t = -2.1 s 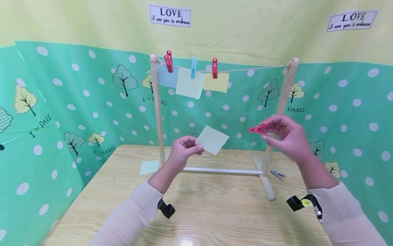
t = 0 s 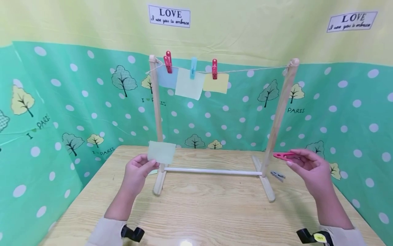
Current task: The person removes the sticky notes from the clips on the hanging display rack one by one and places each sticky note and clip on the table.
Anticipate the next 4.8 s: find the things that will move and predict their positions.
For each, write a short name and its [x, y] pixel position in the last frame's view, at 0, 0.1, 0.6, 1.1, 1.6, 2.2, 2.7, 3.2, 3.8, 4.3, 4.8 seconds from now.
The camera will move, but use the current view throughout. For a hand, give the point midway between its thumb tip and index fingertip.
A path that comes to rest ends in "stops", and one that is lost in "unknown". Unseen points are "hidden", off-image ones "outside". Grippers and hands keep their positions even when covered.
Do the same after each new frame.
pale green sticky note: [161, 152] [158, 153] [142, 156] [132, 157] [127, 159] [123, 163] [125, 163] [129, 164] [129, 165] stops
red clothespin: [284, 156] [285, 157] [291, 160] [295, 163] [297, 165] [294, 170] [293, 174] [289, 178] [291, 180] stops
left hand: [151, 161] [148, 162] [132, 165] [122, 167] [117, 169] [114, 172] [114, 172] [116, 171] [116, 173] stops
right hand: [289, 157] [290, 159] [296, 161] [301, 163] [303, 167] [299, 172] [296, 176] [292, 179] [296, 183] stops

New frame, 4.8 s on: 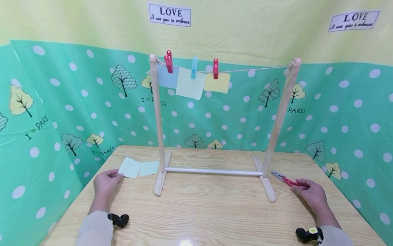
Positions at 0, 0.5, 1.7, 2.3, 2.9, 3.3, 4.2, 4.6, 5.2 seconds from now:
left hand: [116, 174] [116, 176] [130, 160] [138, 157] [148, 154] [155, 152] [172, 141] [179, 133] [188, 125]
right hand: [295, 185] [300, 184] [290, 165] [287, 163] [286, 161] [283, 157] [269, 141] [269, 130] [264, 116]

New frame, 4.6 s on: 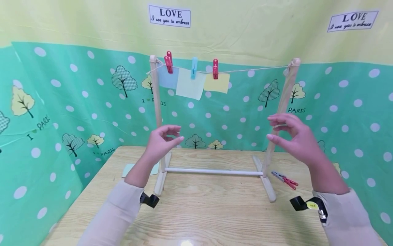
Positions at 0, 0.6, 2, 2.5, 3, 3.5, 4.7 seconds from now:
red clothespin: [216, 69] [216, 69] [216, 69] [216, 69] [216, 69] [216, 70] [230, 59]
left hand: [180, 133] [188, 125] [205, 105] [206, 97] [205, 91] [205, 88] [207, 98]
right hand: [268, 129] [264, 116] [237, 77] [221, 68] [212, 63] [211, 64] [230, 50]

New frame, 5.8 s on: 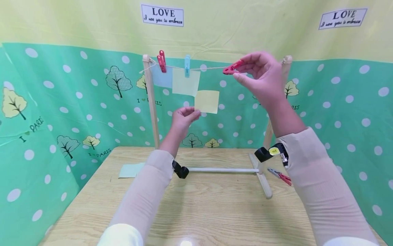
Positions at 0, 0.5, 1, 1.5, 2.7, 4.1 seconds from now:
yellow sticky note: [207, 102] [204, 109] [202, 113] [199, 118] [188, 132] [155, 148]
red clothespin: [233, 68] [237, 84] [242, 99] [247, 108] [249, 133] [273, 148]
left hand: [197, 110] [195, 117] [192, 121] [188, 126] [176, 139] [142, 154]
right hand: [237, 65] [240, 85] [244, 99] [250, 109] [254, 135] [281, 151]

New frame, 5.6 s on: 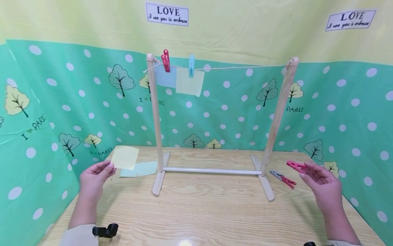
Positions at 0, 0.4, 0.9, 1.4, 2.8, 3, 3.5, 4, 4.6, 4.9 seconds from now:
yellow sticky note: [125, 157] [119, 159] [115, 164] [109, 172] [112, 177] [112, 176] [108, 180] stops
red clothespin: [297, 166] [297, 169] [303, 174] [306, 181] [301, 189] stops
left hand: [108, 164] [103, 166] [98, 172] [97, 178] [96, 182] [97, 182] [98, 178] [105, 172] [119, 165] [126, 162]
right hand: [303, 169] [302, 174] [307, 180] [310, 186] [307, 192] [307, 192] [307, 184] [302, 178] [294, 170] [288, 168]

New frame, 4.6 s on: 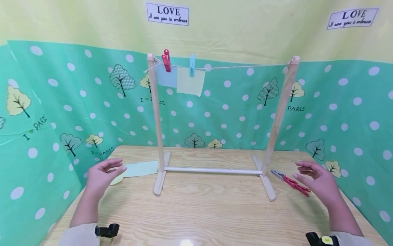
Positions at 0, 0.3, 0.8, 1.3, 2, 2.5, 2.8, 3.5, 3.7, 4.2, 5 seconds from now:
left hand: [120, 165] [128, 162] [141, 157] [154, 150] [167, 138] [172, 130] [175, 126] [180, 114] [181, 110] [185, 101] [179, 94]
right hand: [295, 170] [290, 167] [279, 160] [272, 150] [262, 139] [255, 127] [247, 117] [227, 99] [220, 96] [211, 81] [200, 60]

